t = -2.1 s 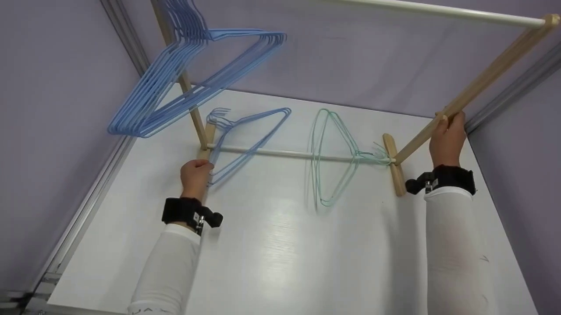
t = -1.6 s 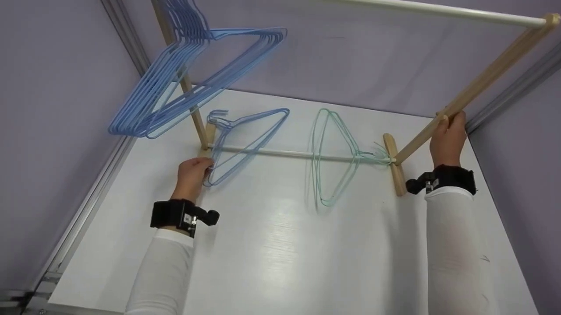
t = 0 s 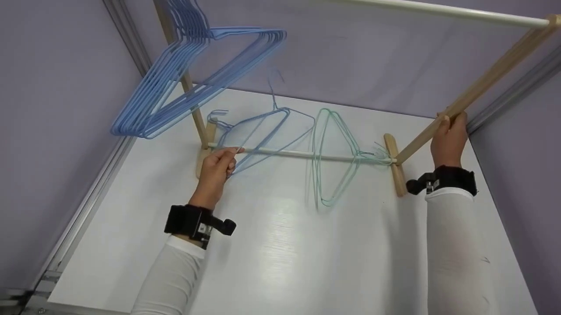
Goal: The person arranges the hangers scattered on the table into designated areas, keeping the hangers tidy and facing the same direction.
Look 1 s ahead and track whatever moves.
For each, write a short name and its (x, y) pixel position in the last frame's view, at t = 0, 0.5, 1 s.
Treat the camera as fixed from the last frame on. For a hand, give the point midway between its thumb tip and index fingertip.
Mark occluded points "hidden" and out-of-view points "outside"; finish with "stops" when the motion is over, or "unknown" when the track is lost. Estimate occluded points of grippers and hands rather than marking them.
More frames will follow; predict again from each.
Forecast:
blue wire hanger: (276, 135) (287, 125) (288, 96)
left hand: (240, 150) (248, 145) (234, 136)

